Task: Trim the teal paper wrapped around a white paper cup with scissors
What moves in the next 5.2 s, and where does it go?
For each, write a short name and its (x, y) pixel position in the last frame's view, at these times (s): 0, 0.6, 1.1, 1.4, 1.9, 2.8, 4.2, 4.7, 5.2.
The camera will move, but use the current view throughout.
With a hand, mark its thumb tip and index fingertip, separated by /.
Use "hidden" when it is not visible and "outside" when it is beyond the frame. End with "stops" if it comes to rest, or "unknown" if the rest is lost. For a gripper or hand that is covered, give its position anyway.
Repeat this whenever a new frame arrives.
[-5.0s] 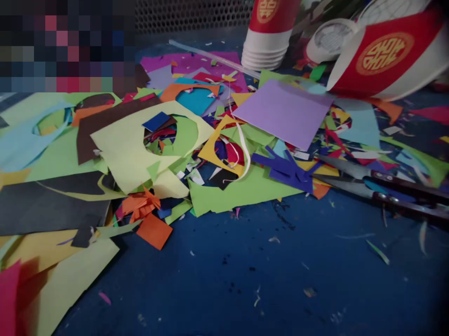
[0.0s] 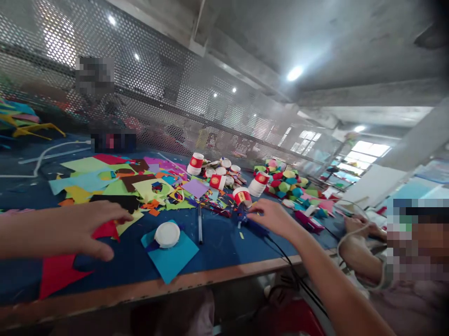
scissors with dark red handles: hidden (219, 187) (208, 171) (210, 168) (238, 158) (209, 155) (224, 151) (262, 120) (231, 202)
left hand: (106, 243)/(131, 217) (163, 210)/(168, 199) (210, 188)/(208, 186) (209, 188)/(207, 188) (180, 178)/(178, 182) (208, 170)/(204, 175) (216, 185)/(215, 177) (194, 184)/(193, 179) unknown
right hand: (246, 212)/(249, 212) (216, 187)/(218, 186) (210, 168)/(209, 172) (211, 160)/(211, 165) (238, 150)/(242, 157) (201, 154)/(202, 160) (216, 148)/(215, 152) (255, 119)/(253, 121) (225, 197)/(222, 208)

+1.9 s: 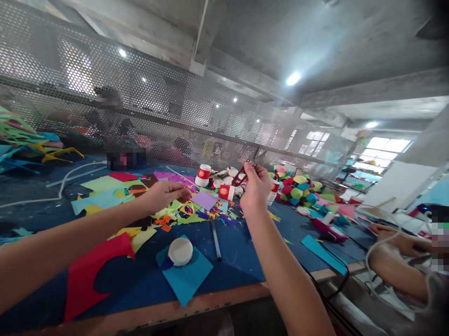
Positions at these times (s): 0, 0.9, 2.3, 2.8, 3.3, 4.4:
scissors with dark red handles: (246, 169) (217, 169) (231, 163) (268, 130) (246, 216) (275, 268)
left hand: (190, 193)/(188, 196) (217, 183)/(213, 188) (226, 197)/(224, 189) (204, 197)/(202, 191) unknown
right hand: (245, 162)/(250, 168) (210, 168)/(211, 174) (224, 161)/(223, 164) (259, 131)/(258, 133) (236, 210)/(234, 222) (268, 267)/(259, 269)

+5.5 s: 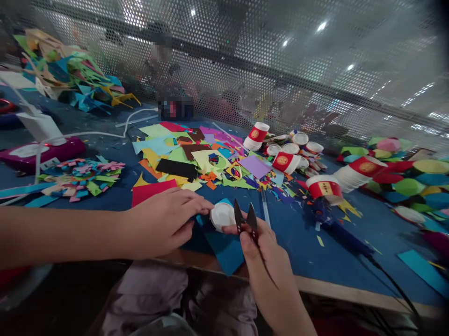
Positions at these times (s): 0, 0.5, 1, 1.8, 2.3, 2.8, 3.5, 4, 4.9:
left hand: (192, 218)/(211, 211) (193, 209)/(215, 202) (219, 195)/(242, 180) (227, 130)/(206, 137) (218, 142)/(196, 147) (205, 210)/(210, 205) (205, 170)/(195, 182) (197, 151)/(183, 150) unknown

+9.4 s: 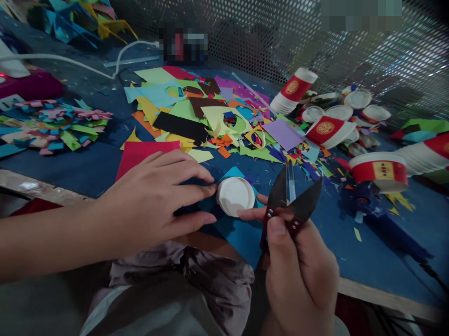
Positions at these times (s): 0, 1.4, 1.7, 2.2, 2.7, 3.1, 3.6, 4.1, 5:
white paper cup base with teal paper attached: (236, 202) (251, 210) (250, 209) (254, 213) (255, 214) (290, 176) (308, 98) (280, 92) (261, 85)
scissors with dark red handles: (286, 215) (403, 242) outside outside (395, 256) (367, 205) (354, 102) (360, 120) (304, 139)
right hand: (273, 212)/(250, 212) (366, 230)/(327, 216) outside (421, 273)/(399, 255) (370, 244)/(341, 235) (326, 211)/(317, 201) (302, 117)/(312, 114) (331, 129)/(318, 124) (291, 143)/(290, 131)

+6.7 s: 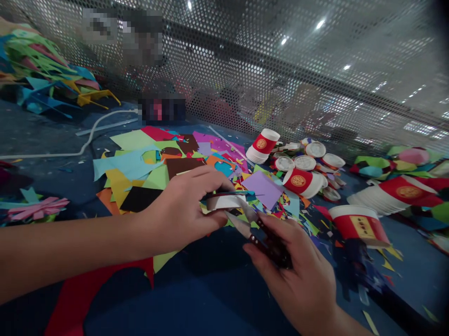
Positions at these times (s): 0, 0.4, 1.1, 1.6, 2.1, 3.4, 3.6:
white paper cup base with teal paper attached: (226, 200) (225, 201) (222, 201) (225, 198) (234, 165) (231, 175) (231, 177)
scissors with dark red handles: (261, 235) (257, 237) (257, 236) (259, 241) (256, 244) (264, 240) (286, 232)
left hand: (220, 206)/(231, 200) (220, 203)/(228, 196) (212, 200)/(224, 197) (221, 196)/(226, 192) (234, 163)/(227, 154) (232, 175)/(212, 150) (236, 180)/(213, 151)
right hand: (250, 242)/(257, 218) (249, 244)/(255, 220) (249, 243)/(254, 221) (251, 249)/(256, 226) (248, 249)/(253, 229) (256, 245)/(259, 225) (269, 241)/(276, 214)

